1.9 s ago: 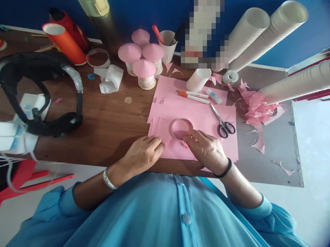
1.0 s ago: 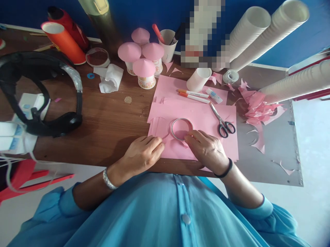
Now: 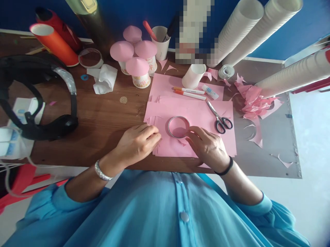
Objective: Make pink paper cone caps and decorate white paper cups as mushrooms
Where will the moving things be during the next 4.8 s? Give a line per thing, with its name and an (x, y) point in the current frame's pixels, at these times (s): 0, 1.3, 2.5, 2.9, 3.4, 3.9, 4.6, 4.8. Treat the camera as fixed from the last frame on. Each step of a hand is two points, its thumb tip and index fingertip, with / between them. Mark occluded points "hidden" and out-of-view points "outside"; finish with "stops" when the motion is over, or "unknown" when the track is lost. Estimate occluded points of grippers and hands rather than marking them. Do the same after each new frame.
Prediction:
white marker pen: (190, 91) (190, 91) (190, 91) (190, 91) (190, 91) (205, 92) (231, 104) (231, 107)
orange marker cap: (177, 89) (177, 89) (177, 89) (177, 89) (177, 89) (193, 84) (224, 96) (223, 101)
left hand: (157, 136)/(157, 140) (155, 132)/(157, 134) (179, 136)/(187, 121) (179, 136)/(186, 123) (180, 137)/(184, 123) (182, 139)/(187, 121) (183, 146)/(188, 121) (181, 123)/(181, 112)
right hand: (190, 136)/(187, 137) (191, 134)/(186, 138) (206, 132)/(203, 129) (215, 125)/(211, 123) (201, 93)/(198, 99) (216, 103)/(215, 102) (245, 110)/(236, 113) (246, 113)/(238, 117)

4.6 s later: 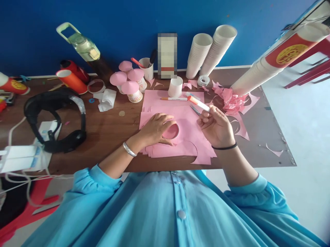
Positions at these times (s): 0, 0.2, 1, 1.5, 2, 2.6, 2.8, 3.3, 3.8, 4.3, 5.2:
white marker pen: (201, 104) (200, 107) (195, 112) (191, 120) (191, 120) (199, 116) (199, 118) (194, 118) (169, 130) (218, 108) (200, 111)
orange marker cap: (192, 99) (192, 103) (183, 115) (179, 122) (181, 123) (192, 119) (193, 122) (189, 122) (160, 137) (155, 105) (151, 96)
left hand: (174, 146)/(176, 124) (167, 125)/(167, 116) (163, 139)/(168, 120) (164, 136)/(170, 121) (163, 137)/(168, 120) (137, 124)/(141, 120) (158, 150)/(165, 139) (161, 150)/(167, 138) (163, 142)/(160, 133) (154, 106)/(156, 104) (185, 163)/(182, 131)
right hand: (210, 107)/(208, 111) (211, 110)/(208, 114) (212, 104)/(200, 108) (205, 113)/(204, 113) (205, 114)/(203, 114) (213, 105)/(210, 114) (212, 106)/(209, 114) (206, 107)/(206, 115) (181, 121)/(181, 124) (234, 101)/(232, 106) (211, 105)/(210, 111)

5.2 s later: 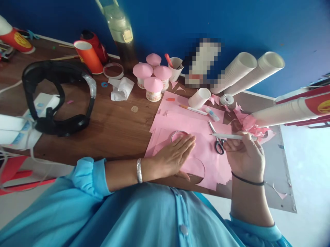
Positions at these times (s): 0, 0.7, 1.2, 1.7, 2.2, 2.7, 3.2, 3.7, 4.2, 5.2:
white marker pen: (231, 137) (218, 111) (193, 141) (185, 148) (187, 150) (182, 147) (183, 146) (183, 146) (205, 149) (229, 151)
left hand: (191, 182)/(195, 146) (181, 168)/(192, 158) (174, 160)/(182, 152) (157, 155)/(167, 147) (157, 155)/(167, 147) (158, 156)/(166, 148) (159, 156)/(167, 148) (160, 156)/(166, 148) (164, 158)/(174, 151) (184, 178)/(195, 147)
right hand: (246, 134)/(239, 138) (229, 115)/(225, 112) (194, 153)/(188, 153) (189, 154)/(183, 155) (190, 159)/(186, 162) (186, 157)/(181, 160) (186, 156)/(181, 156) (186, 156)/(181, 157) (201, 156)/(199, 162) (226, 159)/(222, 155)

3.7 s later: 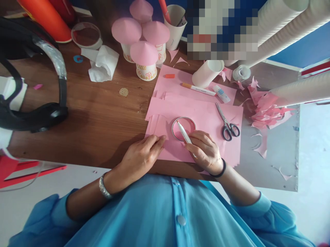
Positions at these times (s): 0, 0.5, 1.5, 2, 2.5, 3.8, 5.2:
white marker pen: (185, 135) (213, 139) (244, 141) (224, 105) (177, 106) (216, 111) (216, 140)
left hand: (159, 147)/(166, 138) (163, 150)/(174, 142) (187, 168)/(199, 135) (191, 165)/(198, 135) (190, 171)/(199, 135) (186, 167)/(201, 134) (189, 168)/(203, 132)
right hand: (188, 146)/(183, 147) (207, 147)/(206, 155) (237, 150)/(236, 147) (224, 100)/(217, 105) (170, 101)/(177, 108) (213, 106)/(211, 113) (216, 141)/(209, 137)

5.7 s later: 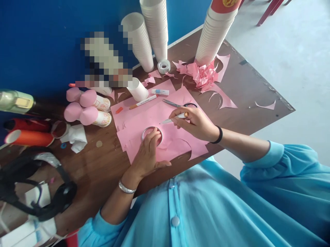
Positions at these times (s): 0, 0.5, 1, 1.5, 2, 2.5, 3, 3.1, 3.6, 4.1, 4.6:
white marker pen: (174, 119) (162, 117) (168, 120) (173, 150) (170, 161) (158, 128) (143, 128) (142, 129) (142, 129) (127, 135) (126, 161)
left hand: (172, 163)/(161, 133) (172, 165)/(161, 132) (172, 166)/(161, 133) (174, 171)/(162, 133) (174, 168)/(163, 133) (172, 165)/(163, 134) (173, 166)/(165, 136) (173, 166)/(164, 136) (153, 150)/(154, 141) (126, 135)/(131, 132) (129, 158)/(130, 156)
right hand: (172, 120)/(170, 121) (161, 118)/(158, 120) (165, 121)/(163, 124) (174, 153)/(167, 152) (173, 167)/(164, 165) (169, 142)/(154, 137) (157, 148)/(139, 134) (157, 148)/(138, 135) (155, 148)/(138, 134) (158, 148)/(136, 132) (158, 149)/(139, 133)

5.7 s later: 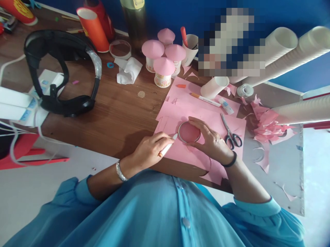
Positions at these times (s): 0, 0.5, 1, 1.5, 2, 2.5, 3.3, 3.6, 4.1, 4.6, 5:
white marker pen: (168, 145) (171, 153) (172, 154) (169, 156) (171, 150) (174, 149) (158, 139) (158, 139) (155, 137) (154, 137) (154, 135)
left hand: (165, 143)/(174, 143) (164, 150)/(175, 150) (167, 151)/(176, 152) (170, 155)/(176, 153) (176, 150)/(180, 150) (179, 149)/(183, 150) (163, 138)/(168, 137) (163, 137)/(168, 137) (160, 136)/(164, 135) stops
right hand: (186, 143)/(188, 120) (186, 143)/(188, 120) (186, 144)/(187, 122) (186, 144)/(187, 122) (186, 145)/(187, 122) (187, 144)/(187, 123) (186, 144)/(187, 123) (187, 142)/(186, 121) (193, 135)/(188, 120) (207, 138)/(207, 123) (205, 141)/(202, 132)

